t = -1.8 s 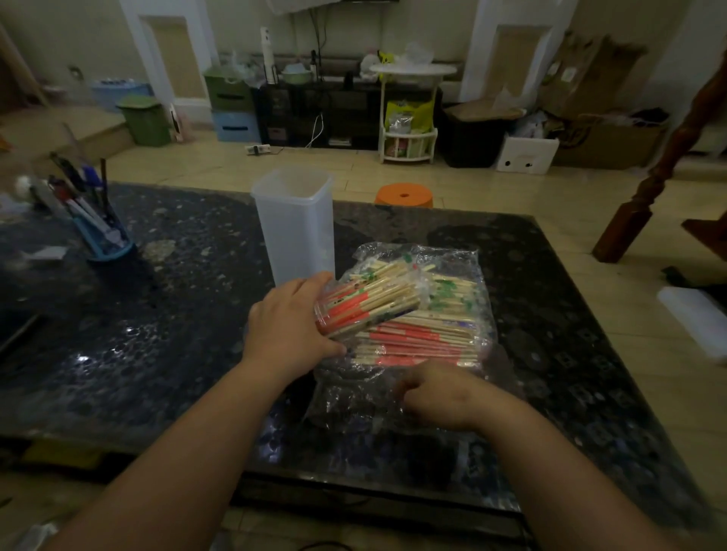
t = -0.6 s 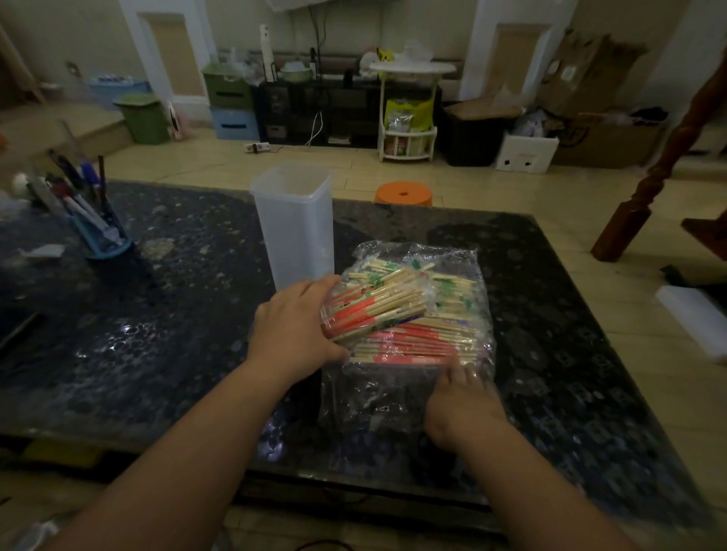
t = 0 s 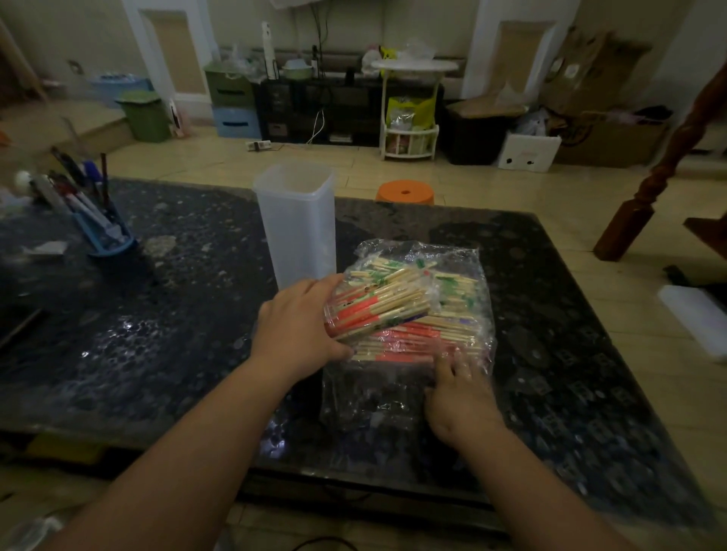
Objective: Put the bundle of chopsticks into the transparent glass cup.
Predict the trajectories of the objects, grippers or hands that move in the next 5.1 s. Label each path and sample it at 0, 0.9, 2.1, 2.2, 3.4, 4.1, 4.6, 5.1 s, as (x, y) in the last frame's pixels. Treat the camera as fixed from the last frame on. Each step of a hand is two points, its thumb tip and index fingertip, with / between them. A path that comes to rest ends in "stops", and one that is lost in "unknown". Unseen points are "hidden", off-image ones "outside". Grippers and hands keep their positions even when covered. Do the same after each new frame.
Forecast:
bunch of red-wrapped chopsticks: (418, 356) (416, 355) (425, 379) (428, 383) (483, 288) (413, 299) (392, 305) (365, 318)
left hand: (358, 348)/(339, 266) (353, 349)/(334, 268) (357, 349)/(338, 269) (358, 350)/(339, 270) (344, 348)/(332, 270) (355, 352)/(346, 272) (355, 354)/(351, 275) (352, 357)/(352, 278)
right hand: (430, 388)/(440, 334) (409, 377)/(391, 341) (405, 375)/(390, 360) (403, 380)/(393, 370) (518, 247)/(494, 277) (439, 285)/(437, 288) (440, 278)/(466, 271) (388, 324)/(400, 291)

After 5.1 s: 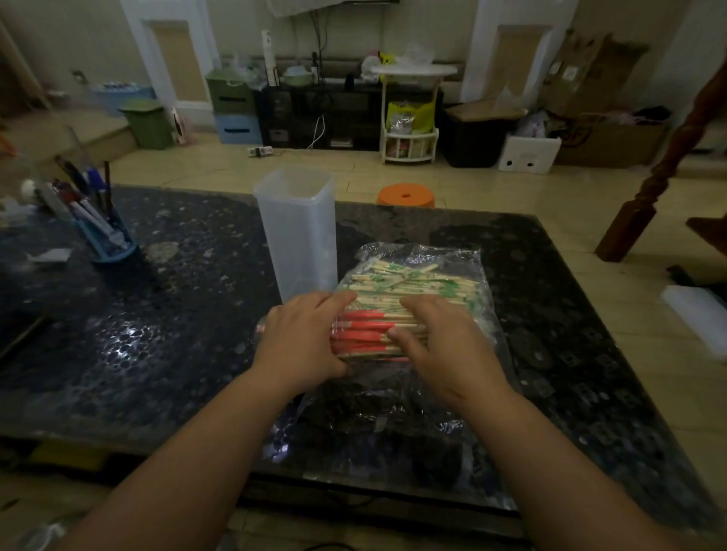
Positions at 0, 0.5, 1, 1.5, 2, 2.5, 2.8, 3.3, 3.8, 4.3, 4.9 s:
transparent glass cup: (334, 331) (333, 328) (322, 320) stops
bunch of red-wrapped chopsticks: hidden hidden hidden (418, 341) (418, 341) (415, 347) (412, 353) (413, 365) (406, 373) (415, 347) (476, 284)
left hand: (353, 360)/(352, 281) (354, 357)/(352, 280) (350, 347)/(330, 272) (349, 348)/(326, 271) (350, 349)/(327, 270) (351, 349)/(328, 272) (350, 349)/(330, 273) (356, 351)/(333, 275) (356, 349)/(330, 273) (355, 342)/(325, 275) (351, 351)/(331, 275)
right hand: (389, 327)/(401, 294) (412, 309)/(401, 277) (430, 319)/(423, 324) (393, 389)/(392, 396) (403, 386)/(408, 337) (428, 368)/(409, 340) (423, 370)/(402, 351) (419, 374)/(401, 357) (404, 385)/(388, 363) (384, 346)/(409, 346) (435, 256)/(430, 255)

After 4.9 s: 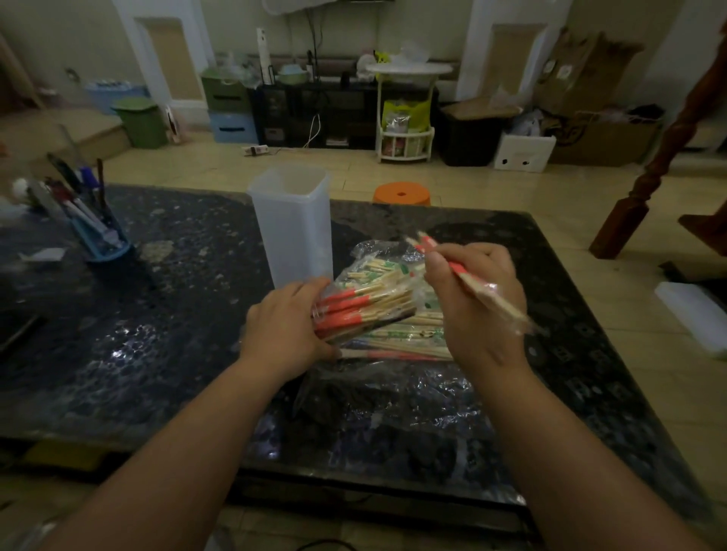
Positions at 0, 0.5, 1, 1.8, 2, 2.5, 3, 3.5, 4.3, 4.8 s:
bunch of red-wrapped chopsticks: (468, 278) (432, 295) (407, 300) (364, 305) (359, 308) hidden hidden hidden hidden hidden
bunch of red- and blue-wrapped chopsticks: hidden hidden hidden hidden hidden (394, 354) (394, 354) (398, 353) (404, 373) (414, 385)
left hand: (346, 347)/(326, 272) (354, 354)/(342, 272) (355, 354)/(346, 270) (355, 354)/(346, 272) (353, 357)/(346, 274) (355, 345)/(336, 269) (349, 346)/(326, 269) (350, 347)/(330, 270) stops
right hand: (428, 252)/(423, 251) (398, 280)/(414, 275) (434, 274)/(427, 278) (415, 277)/(411, 253) (409, 287)/(411, 265) (444, 285)/(432, 280) (403, 395)/(396, 412) (402, 379)/(405, 336) (404, 374)/(394, 358) (389, 382)/(396, 366)

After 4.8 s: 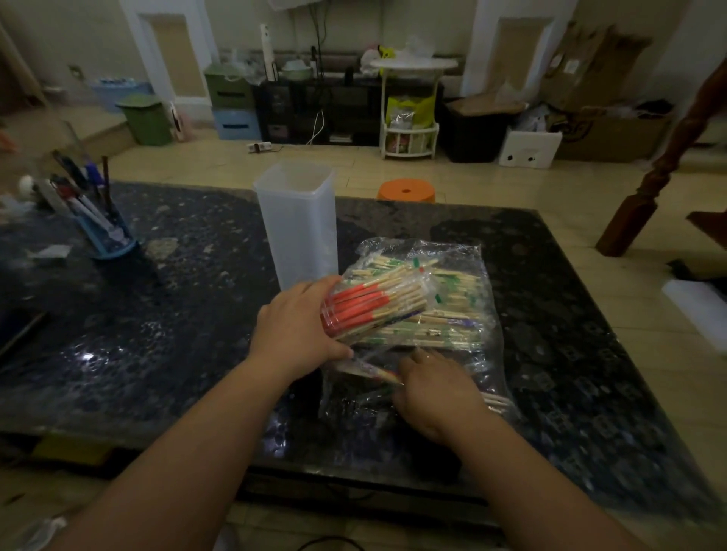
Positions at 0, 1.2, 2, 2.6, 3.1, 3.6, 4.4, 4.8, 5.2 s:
bunch of red- and blue-wrapped chopsticks: (420, 384) (437, 290) (444, 289) (413, 300) (392, 303) (379, 307) (366, 284) stops
left hand: (356, 350)/(338, 271) (352, 347)/(333, 270) (358, 356)/(351, 276) (363, 360)/(358, 278) (362, 361)/(357, 278) (364, 361)/(362, 280) (356, 347)/(335, 269) stops
right hand: (395, 381)/(402, 364) (423, 272)/(434, 261) (422, 278)/(425, 286) (422, 284)/(420, 279) (437, 275)/(459, 262) (440, 274)/(423, 268) (440, 310)/(429, 315) (415, 391)/(417, 402) (411, 370)/(412, 329)

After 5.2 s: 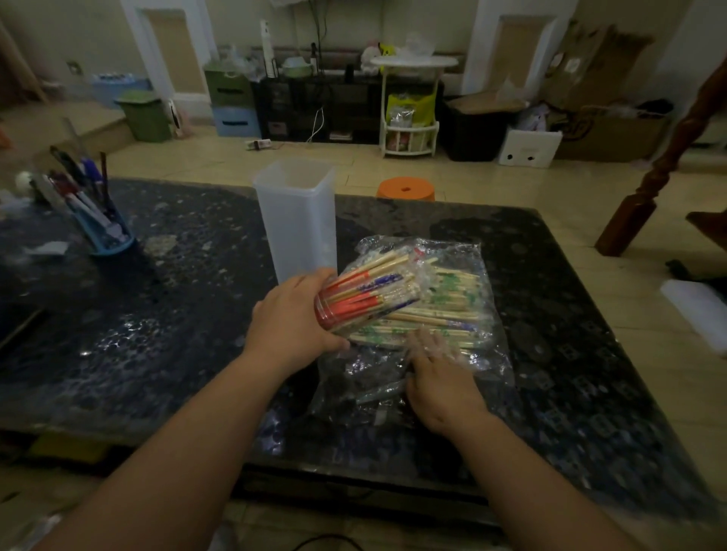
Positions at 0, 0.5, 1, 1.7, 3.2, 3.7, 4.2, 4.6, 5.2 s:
transparent glass cup: (321, 309) (327, 311) (324, 309) (325, 311) (322, 315) (325, 315) (327, 318) stops
bunch of green-printed wrapped chopsticks: (409, 339) (415, 350) (407, 355) (405, 368) (423, 305) (518, 282) (469, 276) (432, 294) (403, 294)
left hand: (354, 344)/(332, 267) (361, 345)/(340, 270) (358, 343)/(336, 268) (357, 348)/(335, 268) (353, 344)/(337, 274) (352, 354)/(337, 273) (355, 354)/(346, 274) stops
right hand: (410, 368)/(410, 327) (425, 361)/(409, 349) (423, 357)/(407, 323) (412, 371)/(394, 353) (406, 303)/(416, 274) (472, 241)/(463, 241) (442, 253)/(433, 263) (406, 288)/(408, 289) (461, 259)/(484, 257)

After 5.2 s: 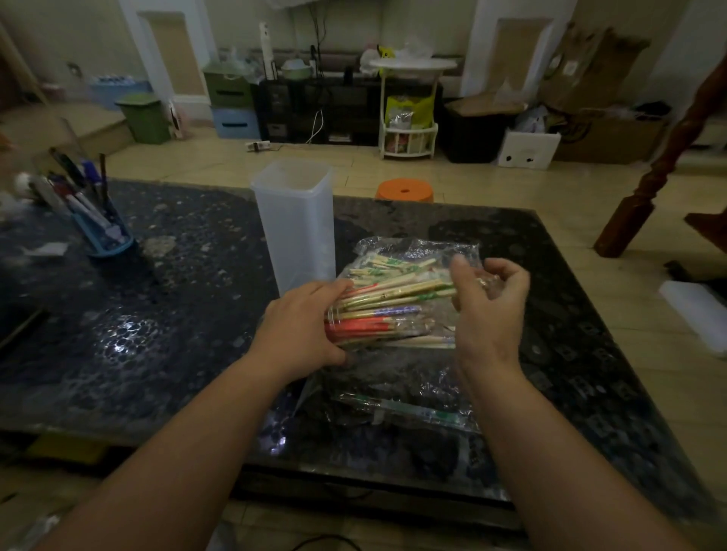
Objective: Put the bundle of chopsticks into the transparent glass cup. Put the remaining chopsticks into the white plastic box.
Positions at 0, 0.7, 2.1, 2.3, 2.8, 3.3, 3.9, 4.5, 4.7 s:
transparent glass cup: (328, 318) (332, 318) (230, 309) stops
white translucent plastic box: (296, 226) (296, 226) (296, 226) (296, 226) (302, 223) (340, 226) (347, 287) (327, 293) (327, 294)
bunch of green-printed wrapped chopsticks: (400, 294) (377, 296) hidden hidden hidden hidden hidden hidden hidden
left hand: (354, 354)/(349, 275) (354, 353)/(354, 275) (258, 296)/(188, 290) (306, 289)/(278, 284) (336, 235)/(248, 222) (355, 262)/(296, 207) (366, 321)/(308, 224) (354, 325)/(303, 244) (353, 323)/(304, 243)
right hand: (457, 260)/(481, 258) (420, 272)/(417, 260) (410, 284)/(405, 280) (412, 287)/(406, 282) (421, 292)/(422, 279) (428, 294)/(429, 282) (413, 397)/(417, 414) (415, 371)/(408, 320) (418, 360)/(410, 322)

